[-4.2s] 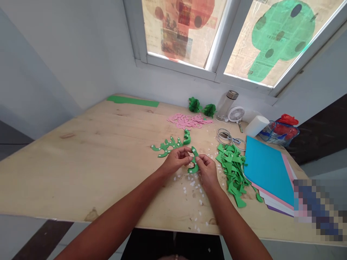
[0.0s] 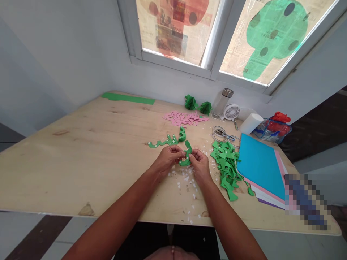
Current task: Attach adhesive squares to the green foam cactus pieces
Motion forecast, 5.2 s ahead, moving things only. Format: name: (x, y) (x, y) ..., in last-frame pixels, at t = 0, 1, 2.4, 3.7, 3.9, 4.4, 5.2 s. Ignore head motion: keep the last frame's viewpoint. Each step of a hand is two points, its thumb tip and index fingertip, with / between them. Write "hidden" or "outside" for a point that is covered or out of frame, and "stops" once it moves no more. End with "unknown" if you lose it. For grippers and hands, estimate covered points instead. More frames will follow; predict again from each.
left hand: (188, 154)/(182, 155) (188, 154)/(183, 154) (187, 156)/(184, 153) (191, 160)/(191, 155) stops

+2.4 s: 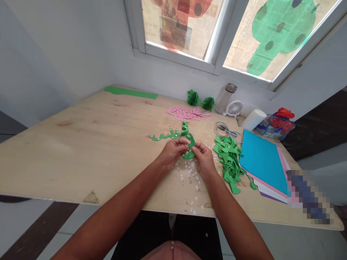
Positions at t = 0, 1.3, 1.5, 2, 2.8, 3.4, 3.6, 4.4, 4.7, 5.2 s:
left hand: (191, 147)/(188, 145) (195, 151)/(195, 145) (194, 151)/(195, 146) (194, 151)/(195, 146) (194, 152)/(195, 147) (195, 152)/(195, 147) (195, 152)/(195, 146) stops

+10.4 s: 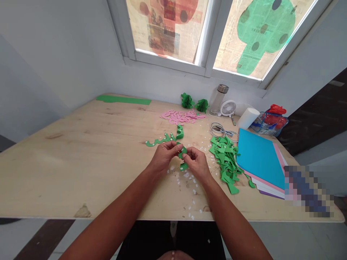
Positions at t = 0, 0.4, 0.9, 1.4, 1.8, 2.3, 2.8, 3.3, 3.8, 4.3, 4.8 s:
left hand: (184, 146)/(180, 151) (185, 148)/(181, 152) (185, 148)/(181, 142) (184, 147)/(183, 152) (184, 147)/(184, 147) (180, 148)/(185, 146) (179, 146)/(183, 147) (180, 147)/(183, 148) (178, 148)/(182, 150) (177, 149)/(180, 152) (176, 151)/(179, 153)
right hand: (182, 155)/(181, 156) (182, 154)/(181, 157) (187, 151)/(185, 154) (187, 150)/(185, 153) (187, 151)/(184, 154) (186, 153)/(183, 156) (184, 154)/(181, 156) (184, 155)/(180, 154) (182, 157)/(178, 157) (181, 159)/(178, 159) (180, 160)/(176, 161)

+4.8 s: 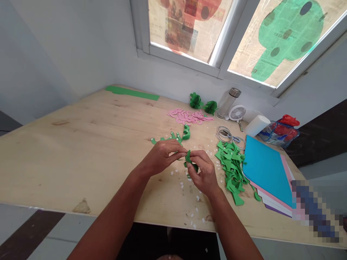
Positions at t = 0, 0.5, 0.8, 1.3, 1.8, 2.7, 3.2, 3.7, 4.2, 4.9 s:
green foam cactus piece (layered): (189, 160) (190, 160) (190, 161) (192, 160) stops
left hand: (186, 154)/(187, 157) (187, 152)/(189, 155) (186, 149)/(188, 153) (184, 147)/(188, 147) (191, 151)/(190, 151) (180, 145)/(183, 150) (188, 148)/(188, 150) (194, 152)/(191, 149) (194, 152)/(192, 153) (193, 150)/(190, 149)
right hand: (189, 164)/(184, 165) (191, 162)/(187, 163) (192, 160)/(189, 162) (194, 158)/(191, 160) (196, 156)/(192, 157) stops

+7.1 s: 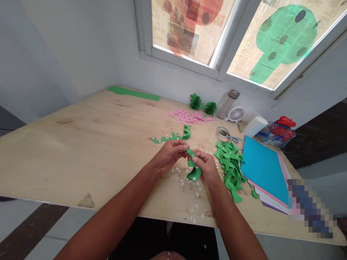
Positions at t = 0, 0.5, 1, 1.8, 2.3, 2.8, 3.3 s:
left hand: (191, 148)/(188, 150) (188, 144)/(188, 146) (195, 157)/(195, 150) (195, 156)/(194, 151) (192, 150)/(194, 149) stops

